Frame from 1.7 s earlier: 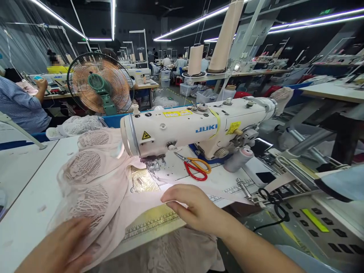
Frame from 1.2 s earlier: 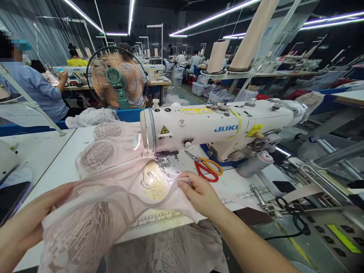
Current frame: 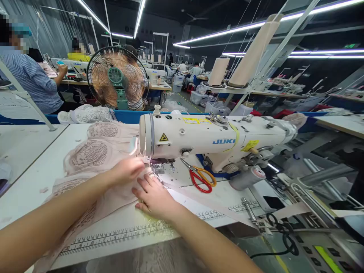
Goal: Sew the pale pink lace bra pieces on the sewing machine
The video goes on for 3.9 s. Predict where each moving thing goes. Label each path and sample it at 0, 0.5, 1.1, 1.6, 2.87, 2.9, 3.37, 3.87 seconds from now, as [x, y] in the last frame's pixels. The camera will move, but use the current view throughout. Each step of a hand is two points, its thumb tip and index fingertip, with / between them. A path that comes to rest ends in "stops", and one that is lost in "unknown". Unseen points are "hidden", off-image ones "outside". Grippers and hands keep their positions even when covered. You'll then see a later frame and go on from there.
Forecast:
pale pink lace bra piece: [94, 180] [93, 183] [95, 179] [94, 177] [95, 173] [95, 173] [95, 172] [96, 170]
left hand: [143, 167]/[147, 169] [143, 188]/[146, 181] [147, 185]/[150, 180] [147, 193]/[150, 185] [149, 186]/[151, 179] [149, 186]/[151, 180] [148, 184]/[152, 176] [149, 190]/[153, 186]
right hand: [134, 207]/[132, 189] [146, 223]/[145, 201] [147, 221]/[146, 199] [147, 227]/[145, 207] [149, 220]/[148, 200] [149, 220]/[148, 200] [149, 220]/[149, 199] [148, 219]/[150, 198]

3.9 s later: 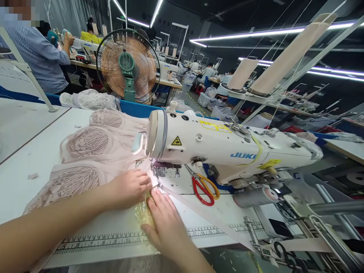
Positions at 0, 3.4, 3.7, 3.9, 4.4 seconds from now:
pale pink lace bra piece: [91, 165] [109, 135] stops
pale pink lace bra piece: hidden [122, 237] [79, 186] [85, 192] [75, 191]
right hand: [142, 226]/[146, 201] [157, 210]/[152, 203] [144, 187]/[139, 188] [141, 183]/[138, 186] [152, 220]/[145, 207]

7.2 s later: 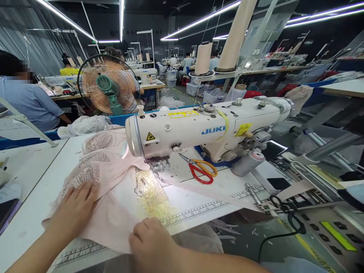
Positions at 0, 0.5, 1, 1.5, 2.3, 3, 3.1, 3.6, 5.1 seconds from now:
pale pink lace bra piece: [97, 197] [90, 207] [98, 197] [99, 191] [98, 187] [101, 188] [101, 188] [99, 186] hidden
right hand: [132, 250]/[134, 243] [160, 207]/[159, 212] [146, 205]/[147, 195] [137, 207]/[135, 186] [150, 205]/[146, 193] [153, 202]/[149, 193] [154, 201]/[149, 193] [154, 200]/[150, 192] [171, 243]/[165, 234]

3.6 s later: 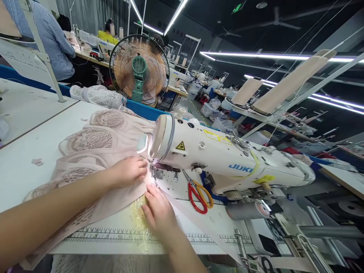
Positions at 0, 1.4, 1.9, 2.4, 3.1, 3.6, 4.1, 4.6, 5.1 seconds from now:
pale pink lace bra piece: [92, 162] hidden [111, 139] [114, 120] stops
pale pink lace bra piece: hidden hidden outside outside outside outside [80, 167] [79, 164] [81, 163]
right hand: [145, 205]/[143, 194] [147, 260]/[143, 246] [153, 267]/[151, 240] [153, 254]/[152, 247] outside [171, 251]/[169, 261] [141, 179]/[136, 182] [143, 199]/[140, 194] [149, 216]/[145, 205]

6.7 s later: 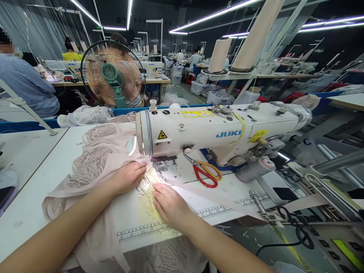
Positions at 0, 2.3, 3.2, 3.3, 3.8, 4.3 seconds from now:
left hand: [143, 174]/[148, 170] [144, 177]/[147, 177] [151, 181]/[152, 177] [151, 180]/[151, 177] [150, 179]/[151, 176] [146, 184]/[154, 184]
right hand: [157, 201]/[151, 194] [141, 211]/[134, 206] [157, 212]/[150, 197] [157, 212]/[150, 196] [156, 209]/[152, 191] [157, 207]/[152, 190]

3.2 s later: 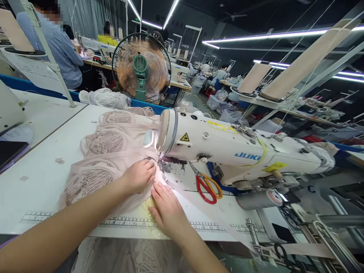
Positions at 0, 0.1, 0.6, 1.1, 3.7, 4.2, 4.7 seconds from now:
pale pink lace bra piece: [105, 163] [104, 162] [105, 156] [105, 154] [109, 140] stops
pale pink lace bra piece: [131, 256] [131, 256] [131, 256] [131, 256] outside [149, 251] [90, 182]
left hand: [154, 176]/[155, 172] [153, 175]/[154, 172] [153, 174]/[155, 172] [149, 178]/[156, 179] outside/[133, 255] unknown

